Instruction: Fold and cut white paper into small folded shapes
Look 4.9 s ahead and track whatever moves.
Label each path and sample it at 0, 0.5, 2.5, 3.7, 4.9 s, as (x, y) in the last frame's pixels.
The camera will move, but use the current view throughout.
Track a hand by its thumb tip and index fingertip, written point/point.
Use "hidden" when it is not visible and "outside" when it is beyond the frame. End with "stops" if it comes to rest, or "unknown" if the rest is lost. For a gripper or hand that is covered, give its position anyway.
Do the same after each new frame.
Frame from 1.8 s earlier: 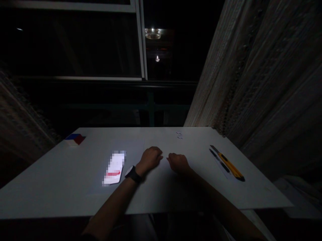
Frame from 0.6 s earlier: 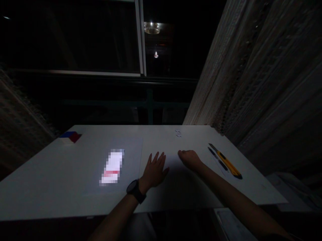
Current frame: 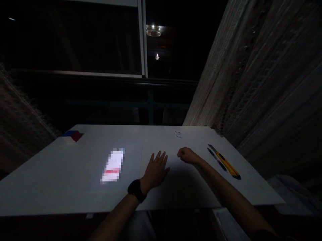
folded white paper sheet: (171, 165) (174, 167) (168, 158) (168, 165) (168, 166)
left hand: (169, 169)/(169, 158) (172, 168)/(174, 164) (179, 175)/(174, 161) (163, 158)/(165, 159) (160, 161)/(162, 162)
right hand: (180, 156)/(179, 158) (183, 162)/(181, 163) unknown

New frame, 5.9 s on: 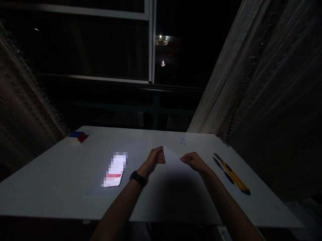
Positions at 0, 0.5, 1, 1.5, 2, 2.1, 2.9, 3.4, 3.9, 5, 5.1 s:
folded white paper sheet: (176, 167) (172, 167) (170, 169) (173, 160) (173, 159) (173, 158) (173, 155) (171, 159) (166, 170) (174, 157) (174, 157)
right hand: (180, 160)/(182, 163) (172, 160)/(174, 164) (172, 164)/(173, 167) (180, 152)/(179, 155) (179, 153)/(178, 157) (179, 153)/(178, 157) (180, 152)/(183, 160) (177, 155)/(179, 163) (171, 166)/(177, 172) (179, 154)/(175, 155) (178, 155)/(175, 156)

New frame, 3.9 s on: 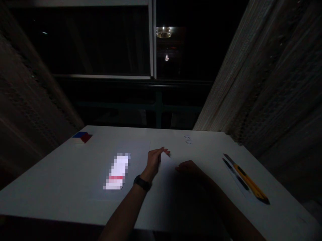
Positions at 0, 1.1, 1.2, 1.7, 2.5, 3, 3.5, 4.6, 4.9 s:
folded white paper sheet: (170, 173) (179, 158) (179, 159) (181, 162) (184, 167) (184, 168) (184, 168) (183, 164) (181, 167)
left hand: (164, 147)/(167, 150) (173, 154)/(173, 149) (173, 154)/(174, 149) (176, 156)/(175, 150) (178, 159)/(180, 155) (179, 161)/(180, 154) (180, 161)/(182, 155) (177, 158)/(177, 155) (178, 158)/(177, 152)
right hand: (176, 169)/(182, 175) (185, 156)/(180, 157) (183, 157)/(180, 158) (184, 157)/(181, 157) (187, 156)/(187, 155) (187, 157)/(186, 156) (187, 157)/(185, 156) (188, 154)/(190, 160) (184, 158)/(184, 162)

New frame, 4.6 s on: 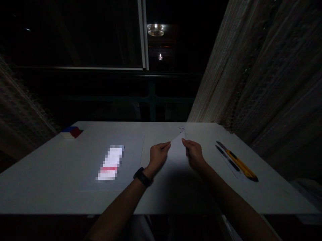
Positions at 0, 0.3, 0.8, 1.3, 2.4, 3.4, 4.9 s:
folded white paper sheet: (177, 151) (175, 153) (177, 157) (180, 157) (179, 152) (179, 152) (175, 157)
left hand: (171, 145)/(171, 143) (171, 145)/(171, 140) (178, 149)/(176, 144) (180, 154)/(175, 157) (176, 152)/(173, 155) (176, 152)/(171, 156) (171, 149)/(172, 147)
right hand: (181, 140)/(183, 146) (177, 143)/(178, 148) (179, 143)/(178, 144) (178, 142)/(178, 146) (180, 156)/(177, 149) (178, 156)/(177, 150) (176, 145)/(178, 145)

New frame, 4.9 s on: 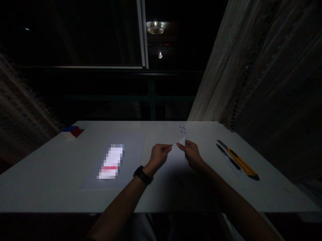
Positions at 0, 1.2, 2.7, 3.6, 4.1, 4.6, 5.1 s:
folded white paper sheet: (176, 155) (174, 155) (174, 155) (173, 158) (172, 159) (171, 162) (171, 164)
left hand: (171, 148)/(173, 145) (171, 147)/(172, 142) (170, 147)/(171, 143) (169, 151)/(171, 148) (169, 151)/(170, 148) (166, 152)/(168, 149) (166, 153)/(168, 151)
right hand: (177, 144)/(179, 143) (175, 148)/(178, 142) (174, 149)/(177, 144) (179, 145)/(182, 141) (178, 145)/(180, 140) (179, 147)/(180, 149) (178, 150)/(179, 150)

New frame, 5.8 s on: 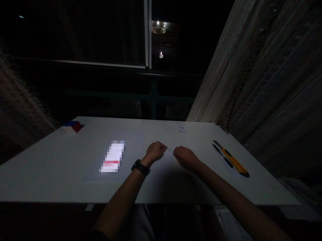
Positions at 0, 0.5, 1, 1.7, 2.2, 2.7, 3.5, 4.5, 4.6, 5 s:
folded white paper sheet: (169, 162) (167, 163) (167, 164) (166, 164) (165, 166) (164, 168) (165, 168) (164, 152) (164, 152) (165, 150)
left hand: (165, 150)/(168, 149) (165, 150)/(166, 148) (165, 150)/(166, 148) (164, 150)/(166, 147) (164, 150)/(166, 147) (164, 149)/(166, 147) (165, 149)/(166, 147) (165, 139)/(165, 141) (166, 140)/(166, 143) (163, 136)/(166, 140)
right hand: (174, 155)/(175, 157) (172, 162)/(173, 164) (171, 162)/(173, 164) (170, 168)/(171, 170) (169, 179)/(168, 181) unknown

